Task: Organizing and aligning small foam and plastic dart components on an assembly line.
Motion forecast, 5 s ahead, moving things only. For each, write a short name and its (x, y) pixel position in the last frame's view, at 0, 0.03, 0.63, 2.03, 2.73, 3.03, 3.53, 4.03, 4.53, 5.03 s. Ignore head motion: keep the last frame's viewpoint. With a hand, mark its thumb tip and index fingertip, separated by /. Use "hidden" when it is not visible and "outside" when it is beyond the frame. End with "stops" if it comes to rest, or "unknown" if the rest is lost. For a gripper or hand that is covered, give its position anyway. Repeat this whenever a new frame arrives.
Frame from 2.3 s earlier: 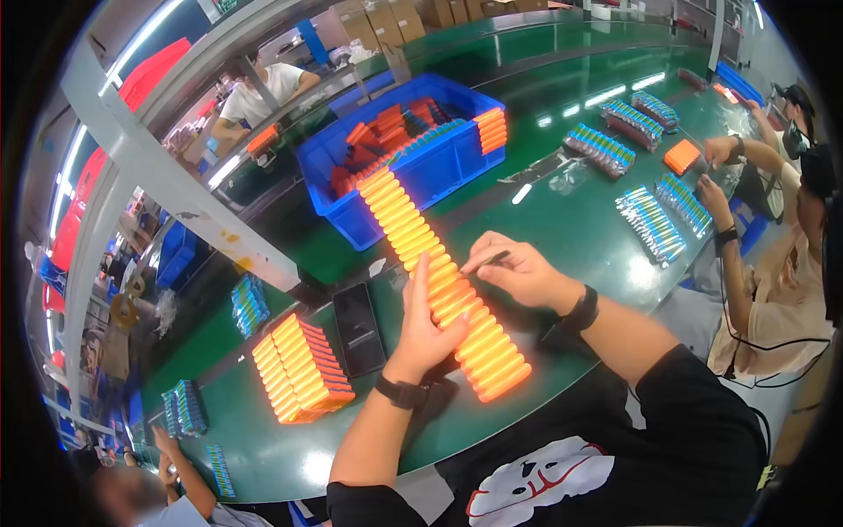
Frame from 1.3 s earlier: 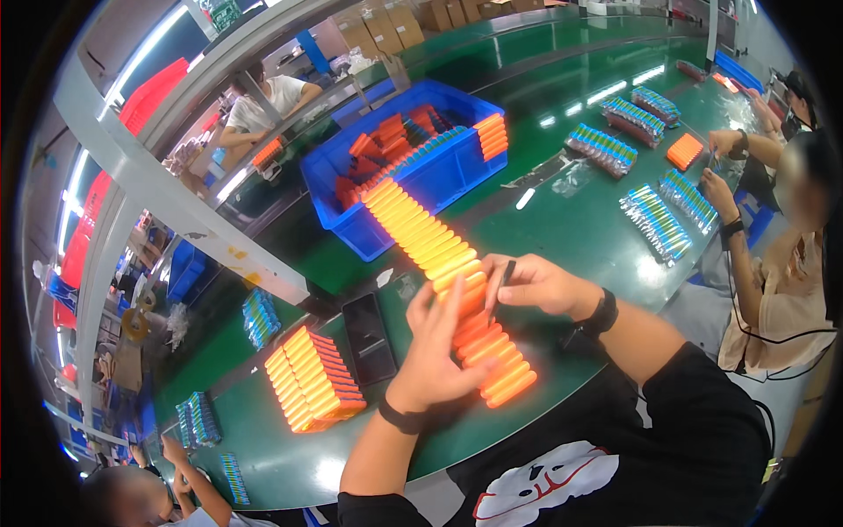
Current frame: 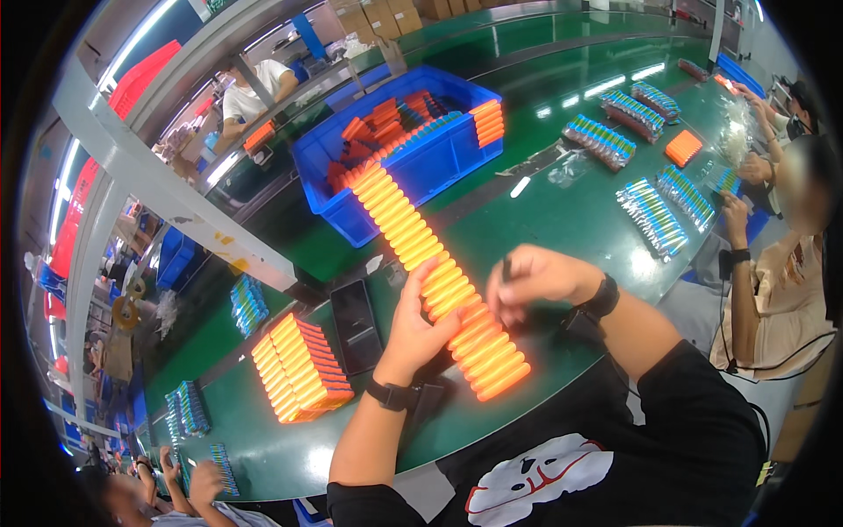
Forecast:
small black cutter: (506, 277) (500, 264) (474, 281) (515, 333) (501, 267) (474, 287) (496, 251) (541, 352) (536, 351) (519, 344)
long strip of orange darts: (428, 266) (429, 267) (425, 260) (438, 260) (430, 258) (427, 253) (415, 226) (475, 248) (442, 270) (442, 274)
left hand: (460, 309)/(437, 260) (459, 309)/(437, 259) (459, 314)/(433, 253) (454, 306)/(423, 258) (458, 306)/(433, 256) (457, 311)/(431, 253) (456, 316)/(435, 254) (473, 341)/(450, 248) (459, 307)/(417, 238) (457, 312)/(428, 258)
right hand: (502, 300)/(493, 313) (495, 291)/(486, 302) (467, 293)/(450, 287) (521, 356)/(519, 367) (495, 298)/(489, 308) (465, 297)/(449, 290) (491, 259)/(480, 264) (551, 380)/(544, 391) (546, 381)/(539, 391) (526, 365)/(526, 372)

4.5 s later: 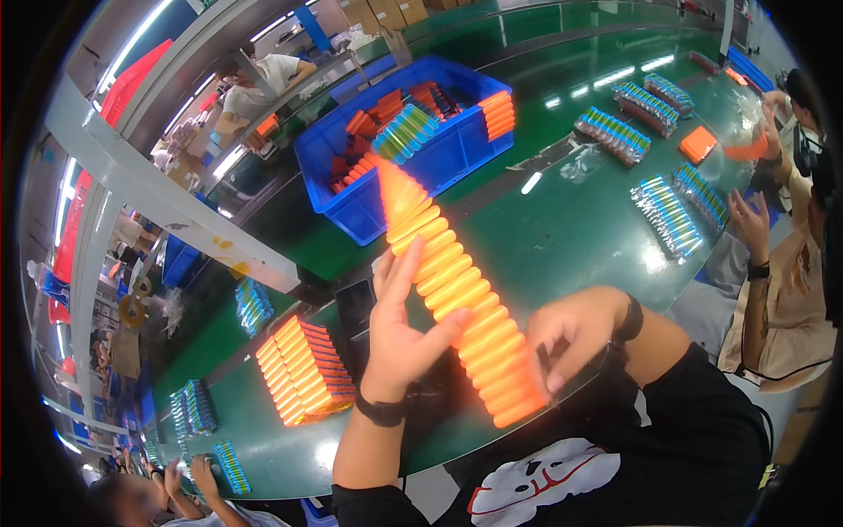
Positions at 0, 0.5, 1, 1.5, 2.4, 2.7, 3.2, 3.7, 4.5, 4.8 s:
small black cutter: (544, 361) (527, 351) (504, 268) (498, 260) (537, 373) (528, 358) (498, 266) (494, 267) (539, 347) (527, 351)
long strip of orange darts: (447, 277) (447, 277) (445, 276) (417, 234) (445, 290) (456, 291) (449, 281) (431, 256) (437, 299) (448, 278)
left hand: (465, 314)/(421, 241) (464, 316)/(433, 259) (458, 313)/(425, 253) (454, 314)/(419, 252) (466, 317)/(426, 237) (470, 311)/(443, 244) (471, 304)/(440, 234) (469, 308)/(434, 236) (453, 335)/(383, 235) (474, 318)/(440, 249)
right hand: (554, 392)/(546, 402) (533, 373)/(533, 379) (490, 286)/(476, 283) (491, 275)/(478, 270) (541, 400)/(536, 407) (534, 378)/(535, 385) (487, 284)/(474, 285) (485, 280)/(475, 274) (543, 372)/(535, 382) (535, 376)/(534, 386)

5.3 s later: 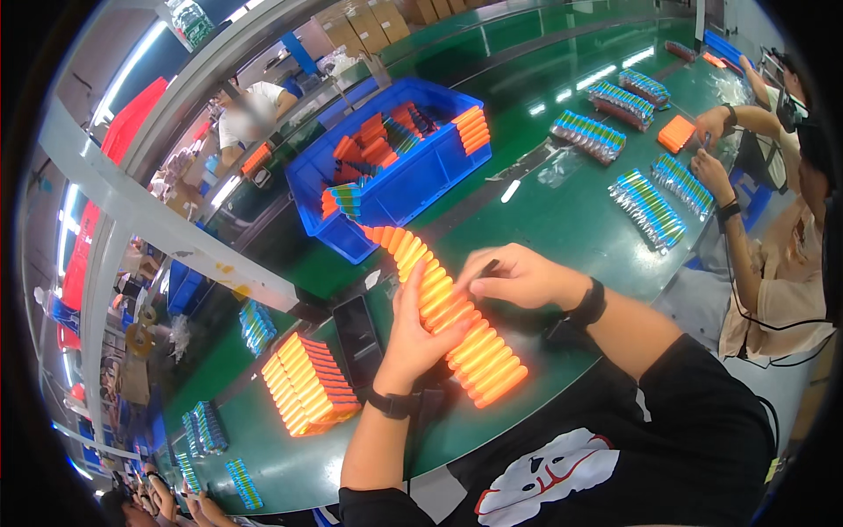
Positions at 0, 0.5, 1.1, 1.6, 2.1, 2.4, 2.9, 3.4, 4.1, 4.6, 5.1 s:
small black cutter: (483, 273) (478, 262) (487, 330) (517, 336) (459, 269) (454, 288) (472, 284) (470, 286) (482, 234) (516, 284) (495, 338)
long strip of orange darts: (429, 285) (404, 257) (374, 337) (421, 279) (398, 253) (393, 250) (398, 251) (409, 267) (389, 237) stops
stack of orange dart strips: (485, 360) (485, 360) (485, 360) (485, 360) (485, 360) (485, 360) (485, 360) (485, 360) (485, 360) (485, 360) (448, 378)
left hand: (465, 325)/(422, 265) (462, 323)/(415, 260) (375, 362)/(313, 267) (460, 308)/(431, 255) (463, 314)/(421, 263) (466, 321)/(420, 262) (460, 322)/(421, 263) (412, 304)/(417, 268) (405, 284)/(406, 264) (415, 411)/(401, 420) (493, 421)/(424, 386)
right hand: (474, 298)/(461, 301) (474, 276)/(462, 271) (479, 361)/(468, 367) (513, 352)/(510, 364) (454, 284)/(446, 284) (455, 297)/(442, 294) (470, 287)/(466, 302) (467, 284)/(463, 302) (485, 223)/(473, 233) (509, 263)/(505, 285) (488, 319)/(489, 344)

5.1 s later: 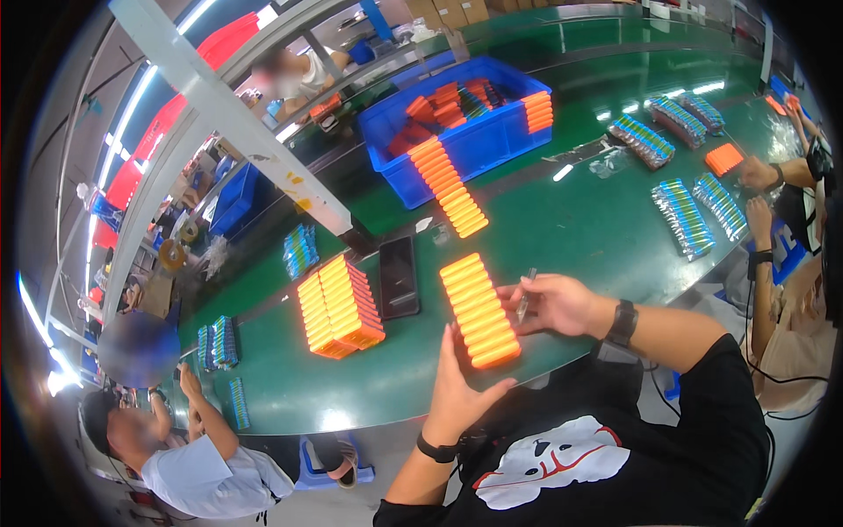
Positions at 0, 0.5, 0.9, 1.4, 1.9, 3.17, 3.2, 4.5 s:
small black cutter: (526, 295) (422, 372) (351, 389) (384, 388) (405, 387) (397, 401) (398, 400) (496, 343)
stack of orange dart strips: (479, 311) (378, 378) (319, 397) (299, 356) (302, 333) stops
short strip of orange darts: hidden hidden hidden hidden hidden (283, 323) (284, 323) (467, 327)
left hand: (505, 378)/(451, 326) (440, 413)/(366, 405) (373, 428)/(311, 419) (338, 387)/(287, 369) (330, 376)/(288, 346) (292, 312)/(288, 317) (291, 311)/(287, 314) (445, 299)/(445, 283)
right hand: (524, 277)/(519, 299) (419, 349)/(416, 365) (346, 373)/(343, 387) (371, 384)/(373, 399) (393, 386)/(395, 402) (389, 406)/(400, 420) (390, 405)/(400, 420) (485, 348)/(484, 363)

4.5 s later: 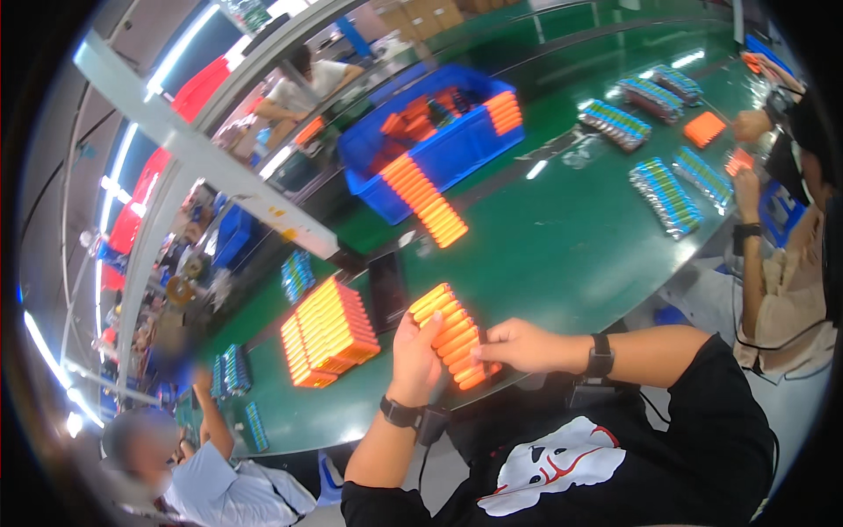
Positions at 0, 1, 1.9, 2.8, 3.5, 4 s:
small black cutter: (482, 348) (479, 224) (511, 315) (521, 326) (485, 270) (494, 243)
long strip of orange darts: (424, 200) (427, 202) (446, 240) (446, 241) (436, 227) (422, 221)
short strip of orange darts: (454, 335) (485, 307) stops
left hand: (429, 310)/(429, 295) (425, 233)/(425, 229) (465, 278)/(448, 233) (485, 306)/(456, 254) (488, 305)/(458, 250) (476, 297)/(443, 244)
right hand: (471, 354)/(473, 367) (480, 205)/(474, 217) (509, 325)/(526, 334) (518, 331)/(537, 338) (483, 279)/(474, 276) (485, 250)/(478, 258)

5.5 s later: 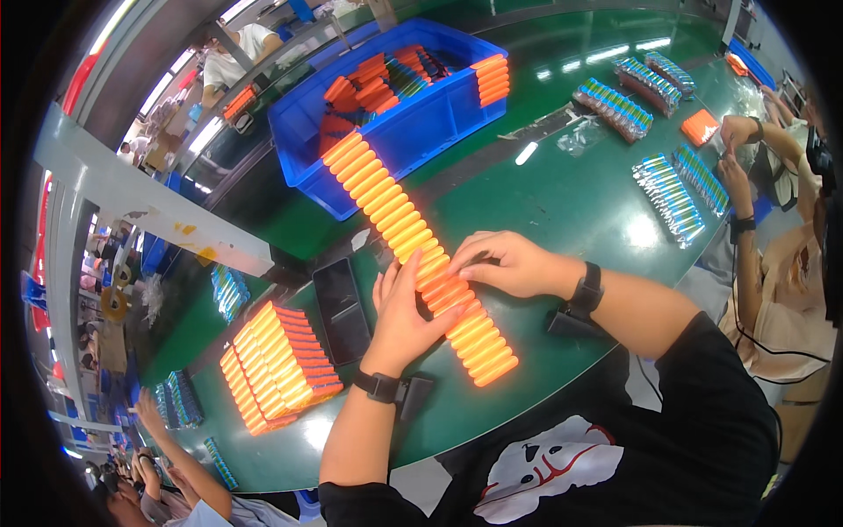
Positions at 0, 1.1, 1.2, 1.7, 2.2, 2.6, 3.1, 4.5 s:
small black cutter: (474, 260) (494, 320) (499, 343) (511, 354) (452, 283) (472, 267) (484, 239) (506, 359)
long strip of orange darts: (406, 233) (408, 249) (408, 254) (410, 249) (400, 229) (399, 226) (377, 209) (420, 251)
right hand: (463, 278)/(451, 273) (493, 341)/(494, 349) (500, 361)/(502, 367) (515, 373)/(522, 374) (449, 290)/(436, 287) (467, 278)/(456, 275) (472, 255)/(465, 256) (514, 376)/(524, 377)

